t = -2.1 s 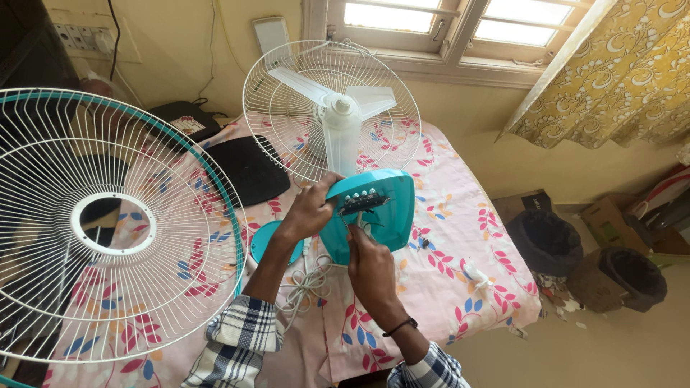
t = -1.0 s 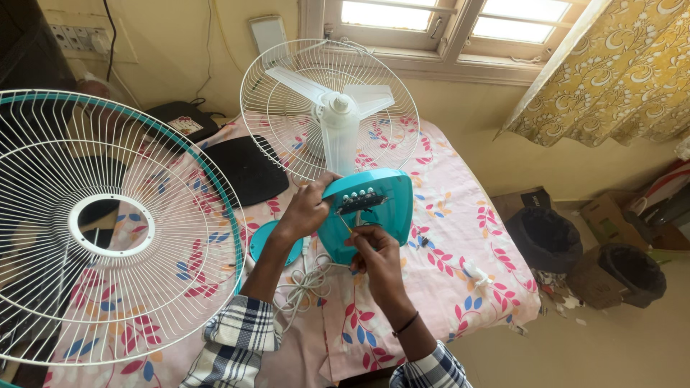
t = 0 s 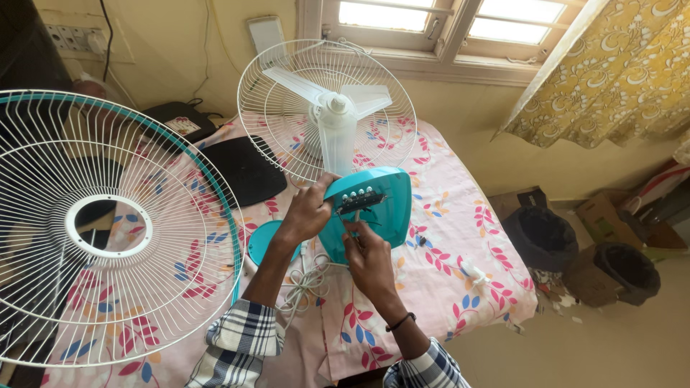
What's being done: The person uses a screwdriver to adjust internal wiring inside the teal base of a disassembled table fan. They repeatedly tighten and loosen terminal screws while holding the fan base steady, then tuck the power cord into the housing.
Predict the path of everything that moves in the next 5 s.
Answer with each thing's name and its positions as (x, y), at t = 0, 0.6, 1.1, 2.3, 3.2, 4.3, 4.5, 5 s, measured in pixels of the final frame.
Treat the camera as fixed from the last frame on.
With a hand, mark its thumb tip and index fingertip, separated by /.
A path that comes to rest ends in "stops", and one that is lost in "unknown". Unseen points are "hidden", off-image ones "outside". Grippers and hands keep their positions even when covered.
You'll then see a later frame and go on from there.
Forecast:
right hand: (346, 236)/(346, 226) (358, 232)/(344, 231) (355, 235)/(352, 230) (354, 232)/(347, 228) (354, 241)/(358, 230) (356, 232)/(347, 233) (359, 229)/(351, 234) (358, 244)/(356, 231)

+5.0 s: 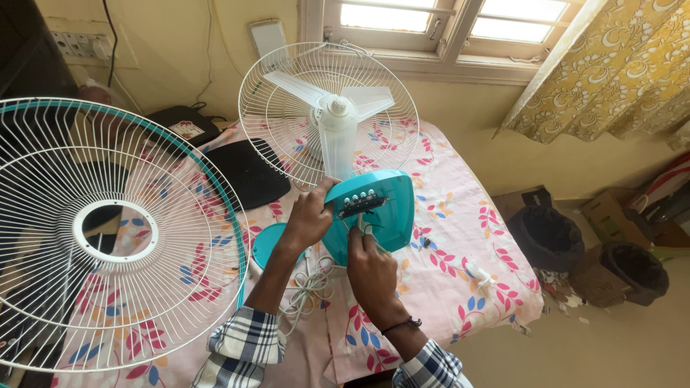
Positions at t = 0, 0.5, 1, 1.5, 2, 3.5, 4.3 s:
yellow-handled screwdriver: (350, 232) (346, 230) (342, 233) (349, 248) (356, 243) (349, 232) (347, 242)
left hand: (330, 199)/(341, 185) (326, 201)/(338, 184) (327, 199)/(339, 183) (354, 208)/(342, 186) (353, 206)/(342, 189) (342, 196)/(340, 187) (342, 198)/(338, 186)
right hand: (357, 245)/(355, 232) (350, 235)/(341, 241) (347, 231)/(335, 242) (349, 237)/(344, 246) (356, 251)/(356, 232) (352, 249)/(349, 226) (356, 239)/(340, 234)

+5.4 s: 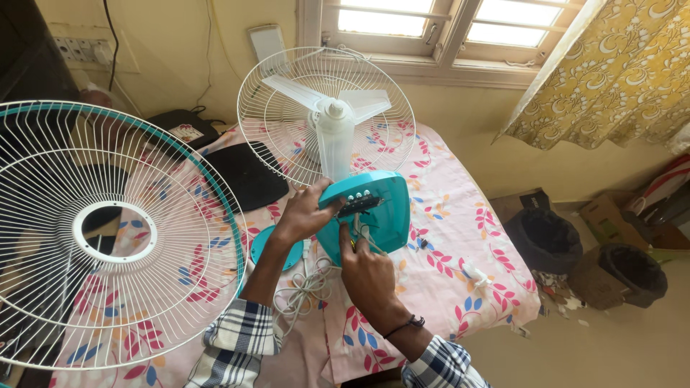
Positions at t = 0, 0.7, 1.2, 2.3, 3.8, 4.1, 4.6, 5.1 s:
yellow-handled screwdriver: (351, 244) (344, 233) (369, 246) (391, 237) stops
left hand: (345, 201)/(337, 190) (333, 197)/(334, 190) (321, 197)/(333, 183) (361, 210)/(357, 171) (359, 213)/(353, 179) stops
right hand: (355, 256)/(346, 222) (344, 236)/(344, 219) (363, 256)/(363, 232) (386, 242)/(391, 227) (385, 244)/(387, 224) (388, 246)/(390, 222) (389, 248)/(395, 243) (388, 245)/(394, 237)

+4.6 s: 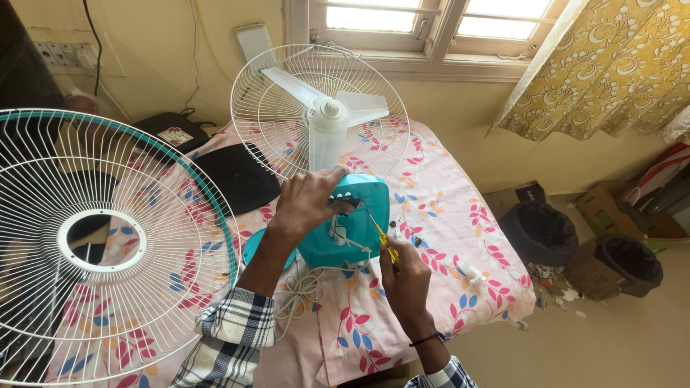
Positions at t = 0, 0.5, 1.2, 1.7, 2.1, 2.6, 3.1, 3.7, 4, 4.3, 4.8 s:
yellow-handled screwdriver: (385, 239) (382, 236) (382, 233) (377, 229) (377, 227) (378, 234) (386, 234) (377, 228) (383, 227) (385, 229) (386, 233)
right hand: (382, 247)/(388, 242) (381, 245)/(387, 236) (379, 242)/(385, 232) (376, 241)/(383, 230) (382, 234)/(385, 235) (391, 237)/(383, 234) (386, 244)/(390, 241) (372, 242)/(383, 231) (381, 230)/(386, 234) (391, 228)/(390, 230) (397, 233)/(395, 233)

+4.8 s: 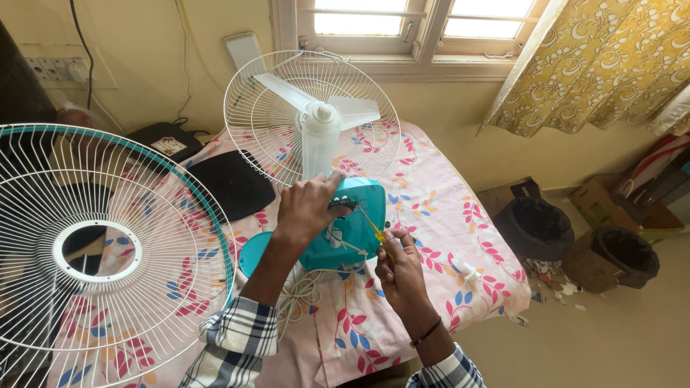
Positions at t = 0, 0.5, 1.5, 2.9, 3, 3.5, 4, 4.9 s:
right hand: (390, 235)/(388, 234) (389, 244)/(396, 237) (386, 245)/(390, 231) (378, 241)/(382, 227) (377, 241)/(382, 228) (388, 234)/(380, 228) (383, 245)/(386, 239) (376, 238)/(380, 227)

